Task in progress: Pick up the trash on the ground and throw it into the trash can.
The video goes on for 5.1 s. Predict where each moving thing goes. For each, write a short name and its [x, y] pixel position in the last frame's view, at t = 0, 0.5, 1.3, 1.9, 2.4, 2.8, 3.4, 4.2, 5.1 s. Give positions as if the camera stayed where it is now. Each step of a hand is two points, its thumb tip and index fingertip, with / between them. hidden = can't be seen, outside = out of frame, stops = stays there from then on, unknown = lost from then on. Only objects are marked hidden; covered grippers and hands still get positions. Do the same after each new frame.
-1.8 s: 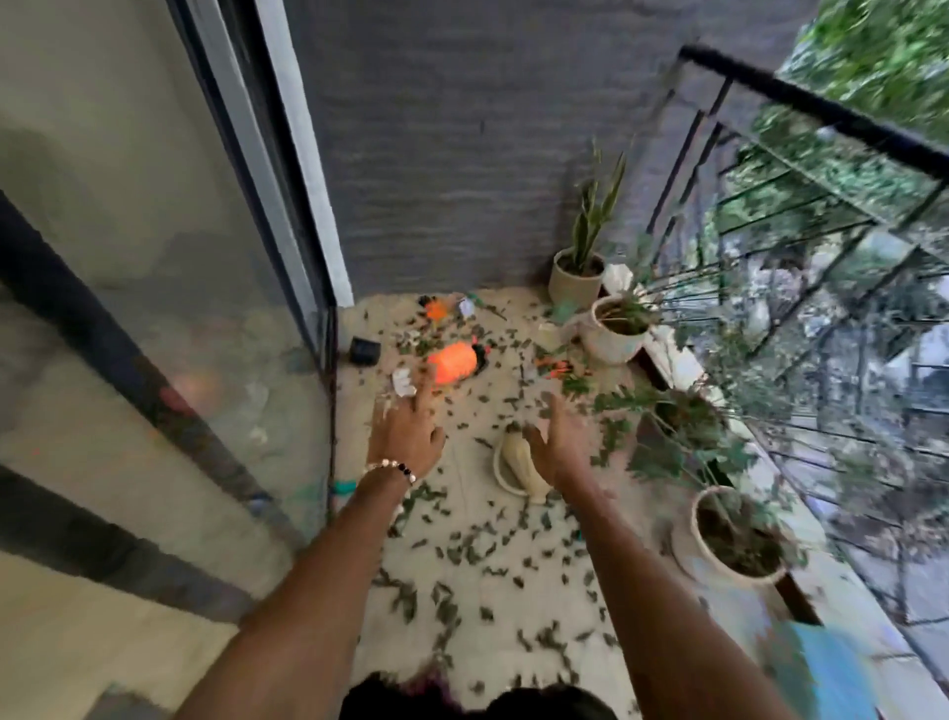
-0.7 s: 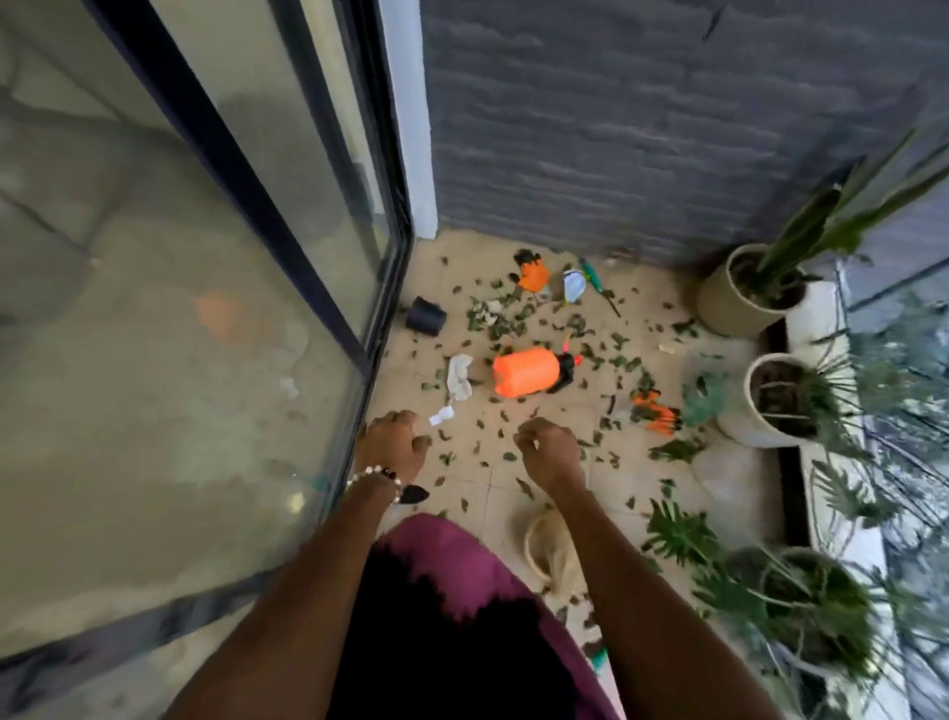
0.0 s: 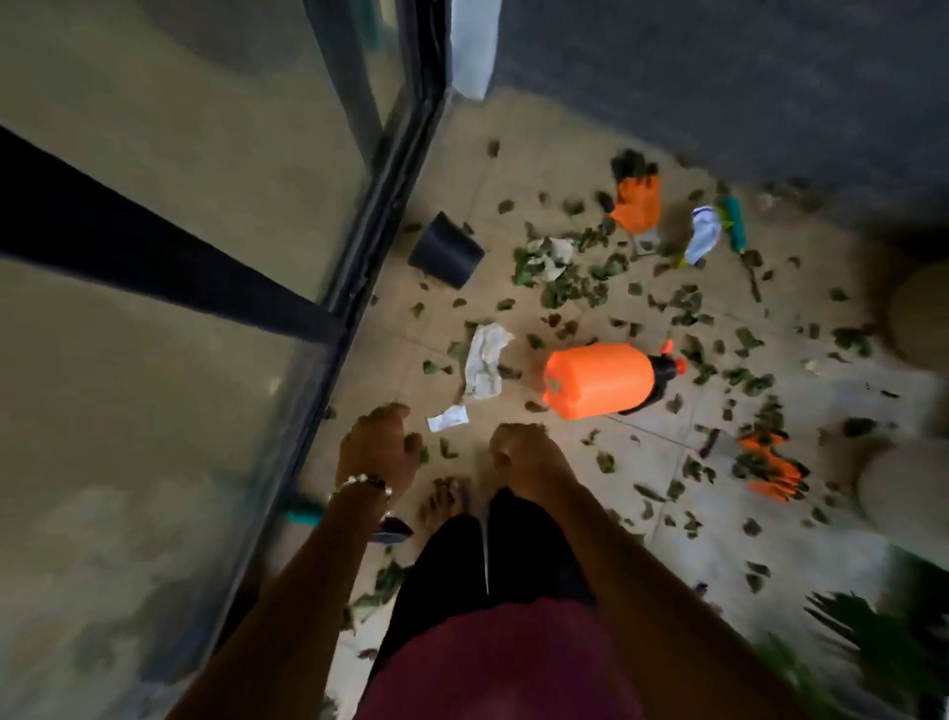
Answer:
small white paper slip: [448, 419] [448, 419] [426, 383] hidden hidden hidden hidden hidden hidden
large white tissue: [485, 359] [485, 359] [487, 347] [512, 322] [533, 260] [494, 234] [510, 193] [598, 173] [693, 172]
crumpled off-white paper: [553, 257] [553, 257] [553, 257] [553, 257] [553, 257] [549, 257] [595, 246] hidden hidden
blue and silver snack wrapper: [701, 235] [701, 235] [701, 235] [701, 235] [701, 235] [701, 235] [701, 235] [701, 235] [683, 227]
left hand: [414, 434]/[406, 407] [424, 422]/[414, 412] [425, 385]/[423, 378] [451, 302]/[467, 317] [546, 203]/[525, 253] [504, 212]/[494, 223] [524, 183]/[504, 181] [633, 154]/[600, 165] [709, 190]/[725, 157]
right hand: [502, 460]/[496, 458] [472, 442]/[466, 432] [476, 379]/[486, 369] [517, 330]/[516, 318] [572, 242]/[565, 246] [563, 251]/[558, 244] [608, 235]/[613, 222] [679, 207]/[672, 210] [742, 176]/[759, 170]

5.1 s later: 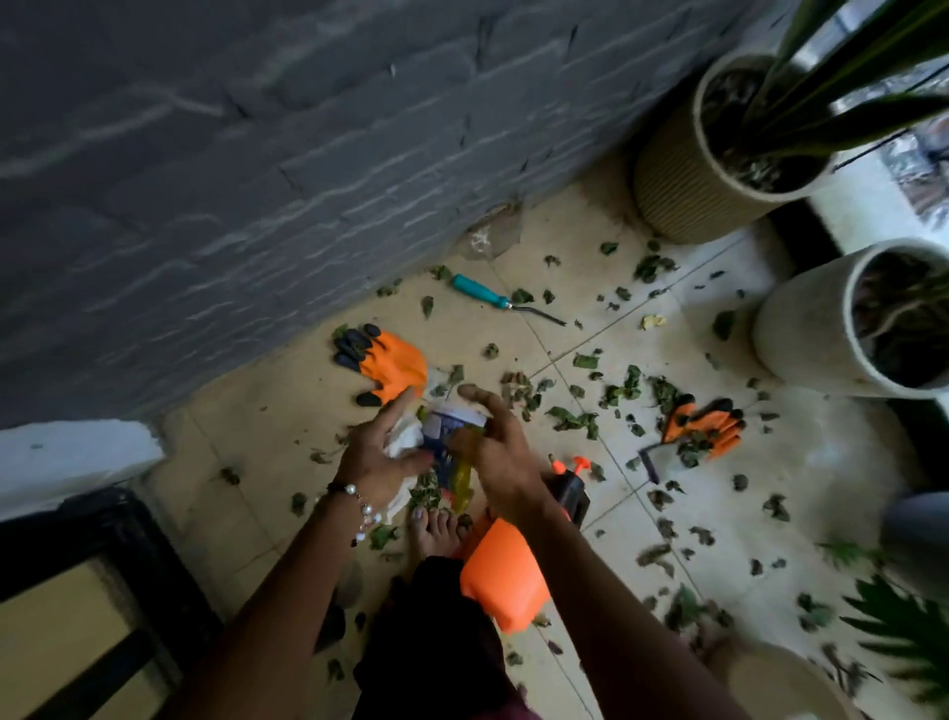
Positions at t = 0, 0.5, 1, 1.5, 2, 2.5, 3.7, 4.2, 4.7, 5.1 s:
large white tissue: [402, 442] outside outside [626, 415] [598, 367] [678, 365] hidden hidden hidden hidden
blue and silver snack wrapper: [449, 438] [500, 586] [596, 582] [613, 399] [592, 363] [668, 362] outside hidden hidden hidden
small pale yellow scrap: [652, 321] [652, 321] [652, 321] [652, 321] [652, 321] [707, 332] hidden hidden hidden hidden
left hand: [432, 453]/[412, 387] [571, 682]/[533, 615] [705, 639]/[665, 616] [648, 360]/[649, 351] [606, 318]/[603, 337] [697, 307]/[690, 327] unknown
right hand: [444, 435]/[451, 402] [537, 614]/[557, 611] [701, 696]/[729, 704] [725, 400]/[717, 412] [654, 351]/[639, 328] [706, 341]/[716, 329] unknown

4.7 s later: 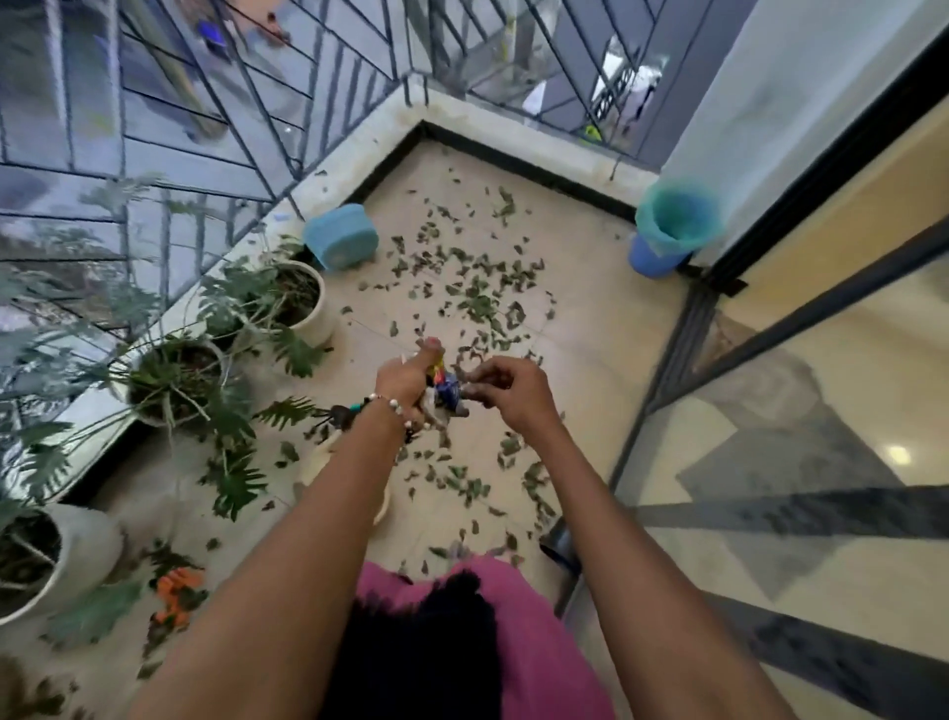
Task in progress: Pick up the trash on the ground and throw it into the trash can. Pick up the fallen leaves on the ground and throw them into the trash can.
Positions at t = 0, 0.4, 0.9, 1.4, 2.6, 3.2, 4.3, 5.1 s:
large white tissue: [432, 407] [431, 409] [406, 398] [422, 345] hidden hidden hidden hidden
blue and silver snack wrapper: [445, 389] [448, 395] [426, 390] [434, 334] [648, 100] [713, 137] [720, 119] hidden
left hand: [443, 329]/[436, 364] [456, 353]/[440, 377] [443, 358]/[433, 370] [433, 277]/[434, 317] [645, 78]/[649, 102] [706, 110]/[723, 138] [686, 118]/[688, 121] [516, 112]/[509, 120]
right hand: [474, 393]/[474, 387] [529, 393]/[519, 383] [471, 385]/[472, 372] [451, 318]/[444, 305] [648, 71]/[642, 88] [704, 135]/[709, 135] [712, 126]/[707, 124] [553, 87]/[548, 97]

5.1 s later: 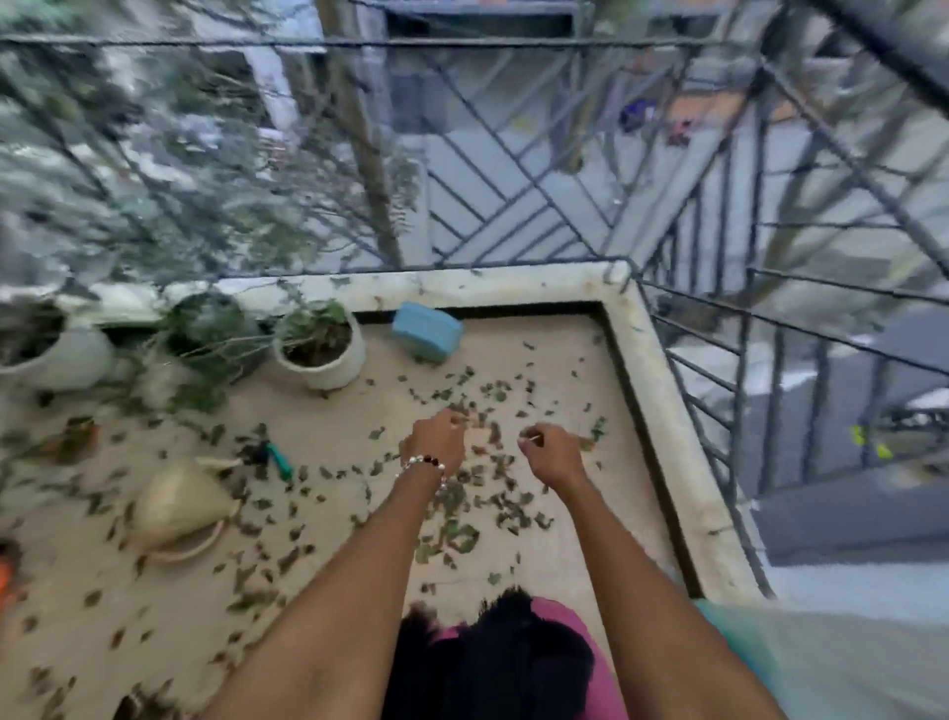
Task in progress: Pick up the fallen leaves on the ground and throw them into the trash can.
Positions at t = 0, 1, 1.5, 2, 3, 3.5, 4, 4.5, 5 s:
left hand: [455, 424]/[457, 420] outside outside outside outside outside outside outside outside
right hand: [521, 439]/[521, 439] outside/[6, 503] outside outside outside outside outside outside outside

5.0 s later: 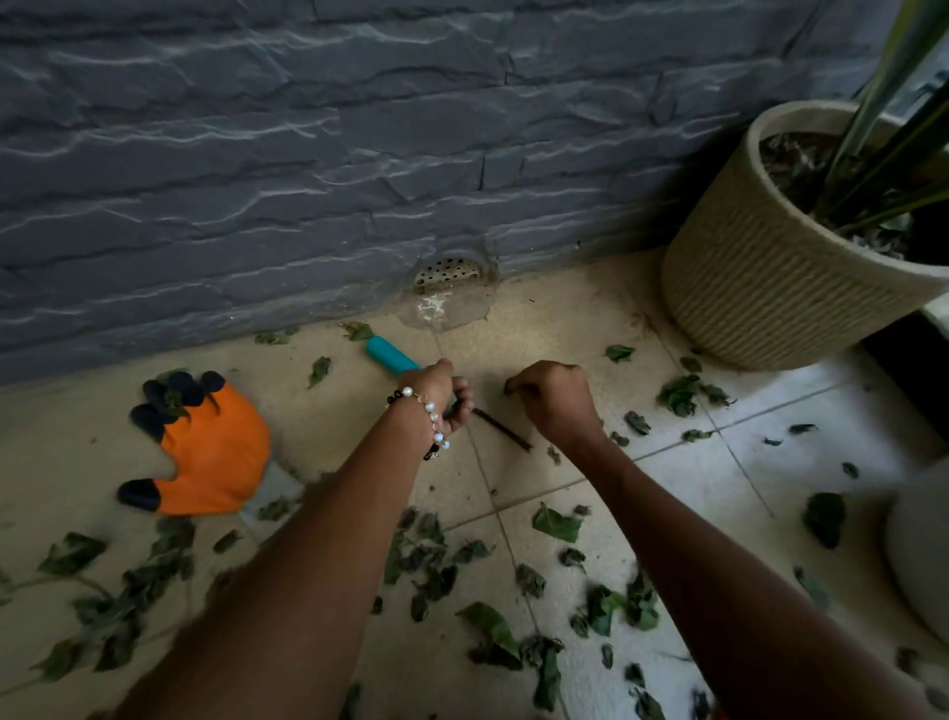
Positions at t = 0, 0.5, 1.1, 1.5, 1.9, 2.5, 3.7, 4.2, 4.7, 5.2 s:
handful of fallen leaves: [454, 401] [524, 410] [558, 417] [560, 413] [569, 415] [591, 438] [557, 430] [580, 446] [569, 440] [579, 447]
left hand: [446, 364]/[464, 384] [519, 370]/[542, 389] [546, 348]/[567, 396] [570, 371]/[582, 399] [579, 377]/[592, 404] [601, 400]/[615, 429] [553, 400]/[562, 429] [568, 401]/[573, 437] [572, 402]/[584, 428] [589, 398]/[594, 441]
right hand: [525, 385]/[508, 381] [596, 353]/[586, 343] [567, 394]/[563, 388] [718, 395]/[696, 356] [730, 420]/[719, 406] [723, 443]/[730, 414] [625, 460]/[592, 413] [625, 441]/[625, 423] [611, 418]/[602, 404] [609, 431]/[610, 419]

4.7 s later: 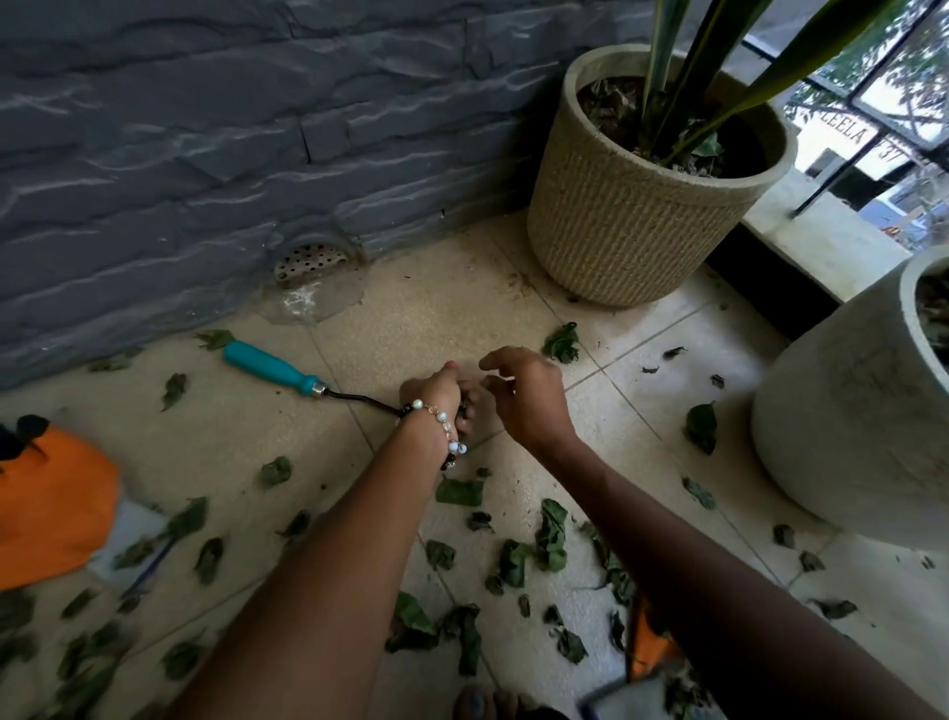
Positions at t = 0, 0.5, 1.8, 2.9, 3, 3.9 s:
handful of fallen leaves: [463, 408] [473, 413] [539, 435] [535, 410] [536, 411] [576, 448]
left hand: [455, 369]/[469, 391] [469, 362]/[483, 403] [516, 360]/[534, 399] [523, 380]/[539, 407] [524, 380]/[540, 407] [575, 395]/[593, 437]
right hand: [493, 376]/[482, 364] [491, 389]/[490, 377] [558, 435]/[529, 430] [711, 367]/[692, 355] [702, 368]/[689, 369] [627, 414]/[632, 402]

